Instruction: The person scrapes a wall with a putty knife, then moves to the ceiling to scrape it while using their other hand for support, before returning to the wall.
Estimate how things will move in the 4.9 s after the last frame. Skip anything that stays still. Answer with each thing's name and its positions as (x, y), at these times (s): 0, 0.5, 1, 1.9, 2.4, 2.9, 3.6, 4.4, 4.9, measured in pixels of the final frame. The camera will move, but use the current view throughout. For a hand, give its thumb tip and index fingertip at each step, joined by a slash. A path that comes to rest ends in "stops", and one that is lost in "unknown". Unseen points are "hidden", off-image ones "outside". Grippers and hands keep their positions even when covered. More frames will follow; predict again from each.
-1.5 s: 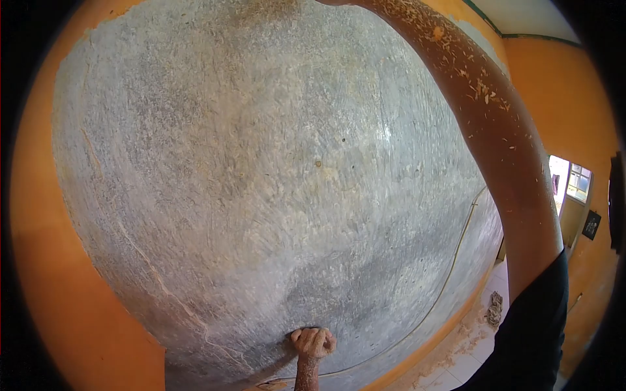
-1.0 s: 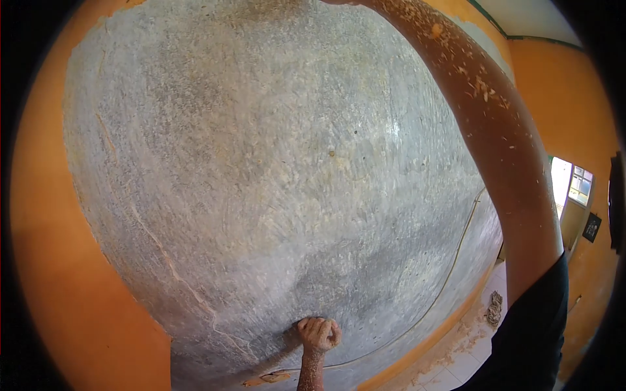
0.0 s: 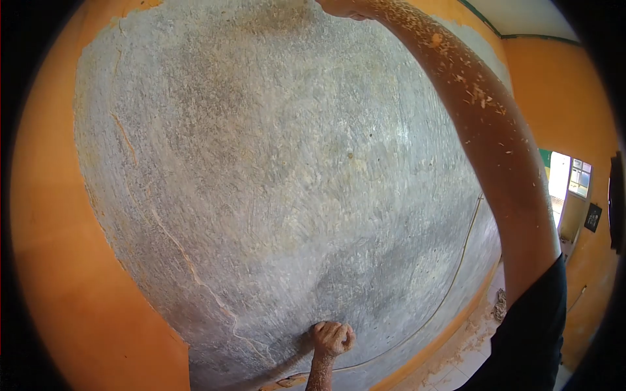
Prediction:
putty knife with yellow handle: hidden (324, 35) (339, 25) outside outside outside outside outside outside
left hand: (348, 328)/(345, 333) (331, 214)/(315, 200) (362, 54)/(348, 26) outside outside outside outside outside outside
right hand: outside/(336, 9) (320, 36)/(319, 53) (328, 33)/(317, 51) (402, 215)/(403, 194) (388, 244)/(390, 223) (386, 261)/(385, 242) unknown

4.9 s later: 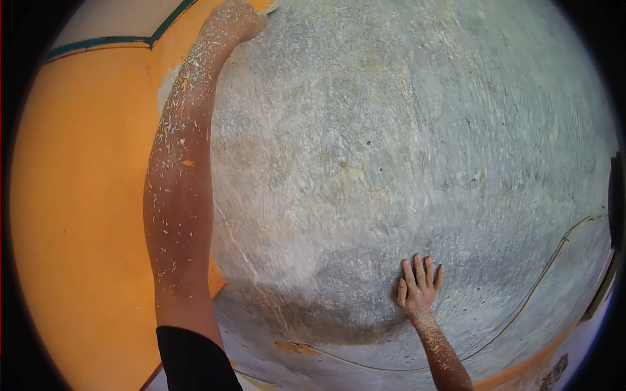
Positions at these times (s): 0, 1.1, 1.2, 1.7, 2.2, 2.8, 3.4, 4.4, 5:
putty knife with yellow handle: (265, 12) (258, 12) (264, 11) (262, 8) (250, 20) (252, 17) (256, 17) (257, 14) (240, 21)
left hand: (261, 16)/(250, 14) (253, 13)/(245, 11) (260, 12)/(247, 11) (255, 10)/(249, 7) (249, 21)/(239, 17) (245, 18)/(237, 14) (250, 19)/(239, 15) (247, 15)/(239, 21) (238, 24)/(225, 26)

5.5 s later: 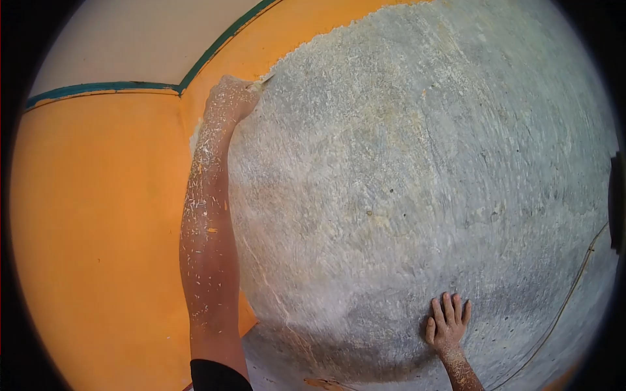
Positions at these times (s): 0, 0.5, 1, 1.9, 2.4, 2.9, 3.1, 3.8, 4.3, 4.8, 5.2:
putty knife with yellow handle: (258, 84) (263, 78) (262, 79) (249, 87) (251, 90) (253, 87) (253, 87) (241, 94) (243, 94) (240, 97) (231, 102)
left hand: (257, 87)/(250, 86) (251, 80)/(243, 88) (253, 81)/(244, 84) (246, 86)/(236, 88) (249, 93)/(240, 91) (247, 85)/(238, 83) (252, 83)/(242, 80) (240, 96)/(232, 96) (241, 98)/(233, 100) (235, 101)/(230, 102) (224, 109)/(224, 106)

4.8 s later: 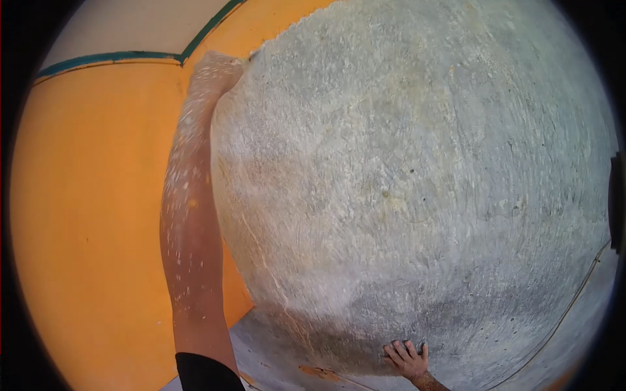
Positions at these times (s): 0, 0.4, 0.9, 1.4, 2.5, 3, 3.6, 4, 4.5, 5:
putty knife with yellow handle: (246, 61) (236, 67) (228, 69) (225, 77) (212, 90) (210, 91) (208, 91) (204, 95) stops
left hand: (240, 65)/(235, 66) (228, 74)/(228, 71) (224, 70)/(219, 71) (215, 81)/(212, 81) (205, 93)/(205, 97) (204, 92)/(203, 93) (200, 94)/(201, 95) (199, 98)/(198, 97) stops

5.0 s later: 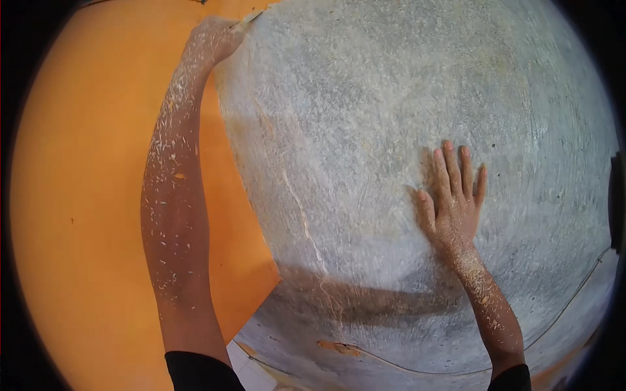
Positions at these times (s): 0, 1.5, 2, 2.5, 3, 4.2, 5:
putty knife with yellow handle: (243, 25) outside outside outside (429, 139) (413, 327) (371, 341)
left hand: (242, 28)/(236, 30) outside outside outside (436, 169)/(421, 146) (416, 343)/(410, 330) (373, 355)/(362, 344)

